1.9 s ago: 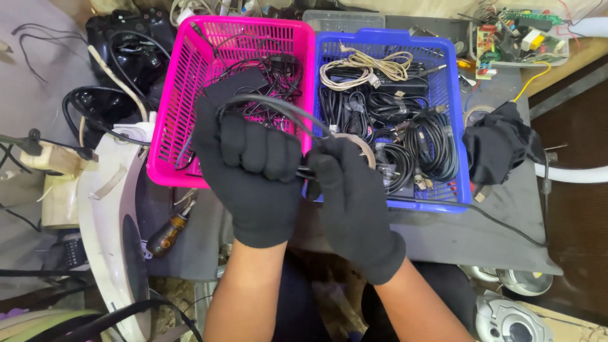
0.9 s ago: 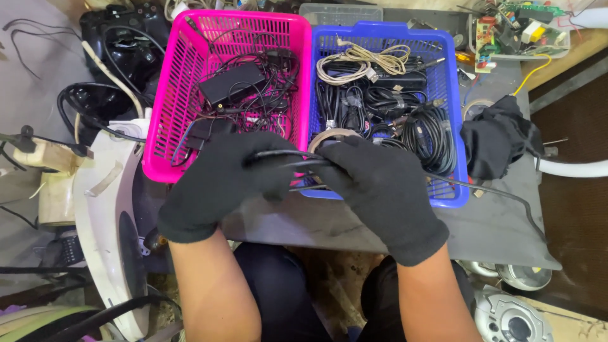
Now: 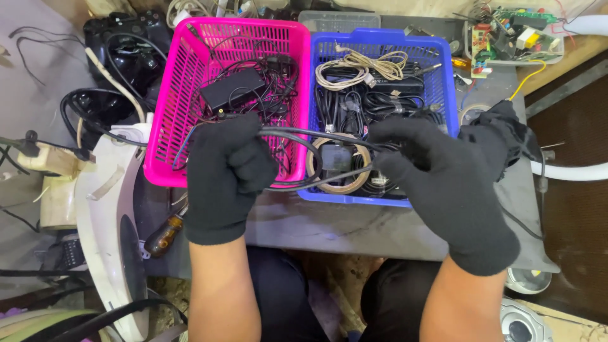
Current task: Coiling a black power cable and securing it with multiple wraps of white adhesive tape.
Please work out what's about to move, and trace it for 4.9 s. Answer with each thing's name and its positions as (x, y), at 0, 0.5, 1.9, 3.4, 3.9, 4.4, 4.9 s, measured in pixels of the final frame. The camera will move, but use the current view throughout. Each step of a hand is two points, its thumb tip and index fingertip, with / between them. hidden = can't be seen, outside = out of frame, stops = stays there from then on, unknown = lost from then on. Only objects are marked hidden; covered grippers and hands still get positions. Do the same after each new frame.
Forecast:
black USB cable: (309, 138) (314, 121) (332, 114) (331, 108) (330, 144) (339, 148) (329, 116)
left hand: (253, 122)/(227, 159) (272, 113)/(241, 149) (290, 107)/(273, 154) (310, 122)/(314, 149) (335, 121)/(331, 148) (346, 150)/(349, 120) (311, 122)/(306, 114)
right hand: (381, 162)/(377, 132) (377, 161)/(371, 106) (359, 134)/(359, 148) (376, 118)/(368, 95) (341, 142)/(336, 106) (360, 145)/(378, 82) (357, 128)/(345, 124)

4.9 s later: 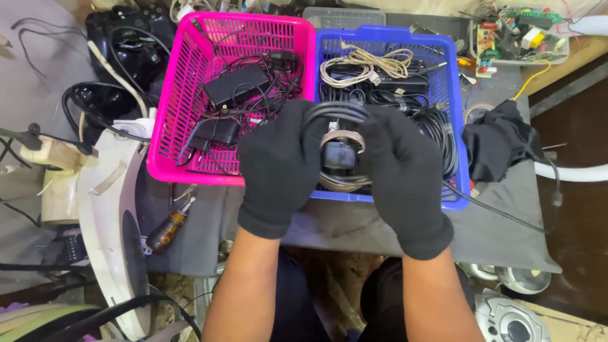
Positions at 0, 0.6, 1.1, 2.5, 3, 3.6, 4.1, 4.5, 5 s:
black USB cable: (337, 114) (328, 153) (334, 133) (334, 138) (325, 144) (326, 133) (314, 128) (334, 125) (306, 131)
left hand: (319, 119)/(313, 112) (325, 111)/(345, 135) (323, 105)/(305, 157) (310, 107)/(279, 157) (316, 115)/(302, 166) (282, 98)/(288, 155) (269, 99)/(275, 162) (313, 97)/(322, 157) (267, 92)/(268, 157)
right hand: (366, 126)/(353, 123) (343, 144)/(351, 146) (358, 132)/(354, 140) (343, 144)/(346, 138) (340, 141)/(337, 129) (354, 145)/(350, 125) (340, 142)/(338, 129) (350, 132)/(350, 113) (322, 144)/(324, 126)

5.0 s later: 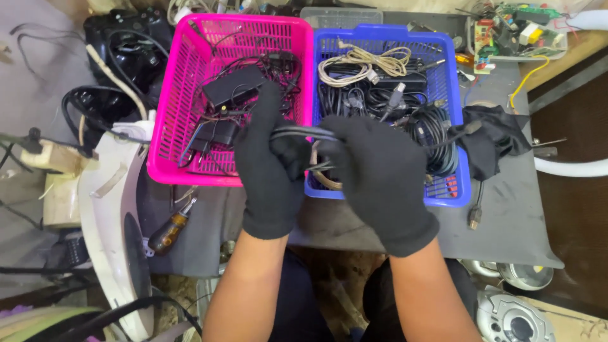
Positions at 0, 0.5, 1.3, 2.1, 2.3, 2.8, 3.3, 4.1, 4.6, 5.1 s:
black USB cable: (306, 133) (340, 131) (304, 110) (305, 90) (300, 90) (317, 102) (346, 105) (341, 121) (289, 97) (319, 91)
left hand: (267, 94)/(269, 159) (319, 113)/(329, 153) (234, 99)/(239, 153) (239, 102)/(253, 155) (225, 101)/(245, 157) (264, 102)/(272, 156) (288, 106)/(324, 146) (319, 105)/(304, 148) (212, 110)/(238, 155) (248, 116)/(282, 151)
right hand: (322, 146)/(324, 128) (348, 137)/(353, 118) (375, 139)/(388, 120) (406, 134)/(397, 92) (381, 119)/(432, 66) (339, 128)/(357, 93) (385, 118)/(379, 98) (373, 118)/(354, 108) (322, 137)/(327, 108) (354, 118)/(341, 155)

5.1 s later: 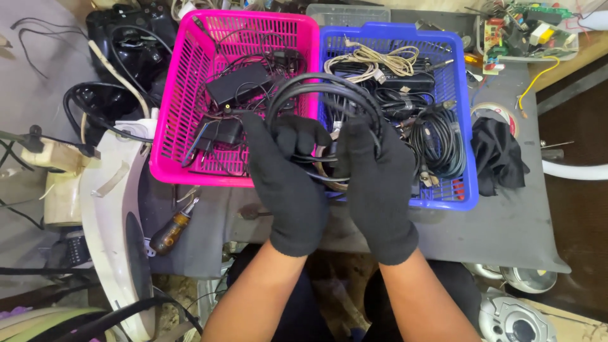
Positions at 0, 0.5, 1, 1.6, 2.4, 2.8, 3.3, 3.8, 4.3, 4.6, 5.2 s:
black USB cable: (323, 90) (328, 104) (349, 102) (344, 97) (332, 108) (325, 113) (349, 152) (323, 128) (341, 107) (347, 106) (326, 98)
left hand: (249, 116)/(284, 152) (278, 85)/(298, 96) (289, 110)/(298, 101) (297, 110)/(314, 101) (301, 111)/(309, 100) (266, 115)/(278, 68) (336, 150)/(365, 104) (322, 132)/(334, 116) (322, 120)/(323, 108) (317, 121)/(293, 154) (288, 127)/(291, 169)
right hand: (359, 118)/(345, 156) (357, 116)/(351, 150) (396, 101)/(381, 150) (384, 111)/(366, 154) (388, 113)/(352, 131) (378, 111)/(377, 155) (361, 150)/(356, 119) (359, 121)/(349, 131) (405, 100)/(370, 141) (407, 106)/(355, 132) (394, 116)/(348, 139)

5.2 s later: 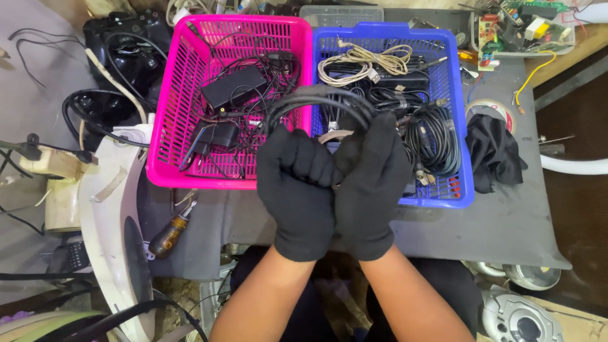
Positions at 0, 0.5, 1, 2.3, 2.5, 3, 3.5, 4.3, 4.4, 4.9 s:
black USB cable: (318, 100) (344, 101) (315, 122) (322, 100) (335, 115) (350, 144) (328, 146) (332, 166) (332, 166) (268, 131)
left hand: (281, 129)/(285, 171) (315, 119)/(277, 89) (322, 130)/(316, 124) (280, 147)/(295, 175) (313, 132)/(300, 100) (317, 155)/(332, 134) (325, 152)/(340, 93) (337, 168)/(343, 136) (327, 164)/(339, 135) (229, 102)/(239, 81)
right hand: (386, 116)/(341, 139) (416, 109)/(368, 127) (364, 105)/(342, 147) (382, 109)/(368, 108) (370, 116)/(370, 90) (353, 154)/(368, 82) (345, 134)/(352, 93) (365, 119)/(380, 76) (358, 115)/(372, 78) (352, 145)/(355, 134)

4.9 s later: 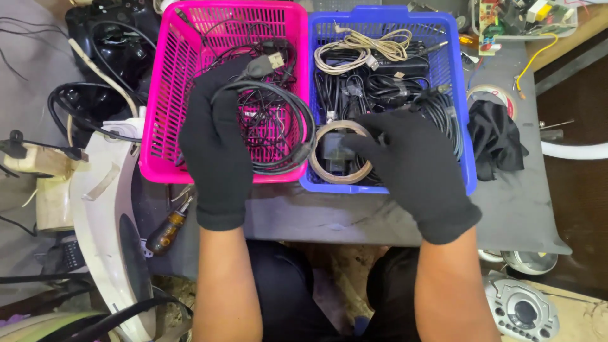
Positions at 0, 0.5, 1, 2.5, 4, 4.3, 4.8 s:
black USB cable: (266, 123) (278, 138) (286, 170) (317, 158) (313, 164) (324, 172) (324, 165)
roll of white adhesive tape: (342, 152) (384, 106) (405, 89) (314, 136) (335, 157) (331, 159) (334, 152)
left hand: (223, 93)/(234, 71) (229, 107)/(248, 95) (251, 120)/(276, 100) (260, 119)/(283, 102) (283, 114)/(303, 111) (287, 121)/(307, 111) (283, 114)/(301, 107)
right hand: (353, 135)/(356, 124) (411, 97)/(395, 107) (378, 141)/(368, 117) (325, 159)/(322, 133) (360, 159)/(355, 185) (357, 159)/(381, 186) (354, 167)/(340, 152)

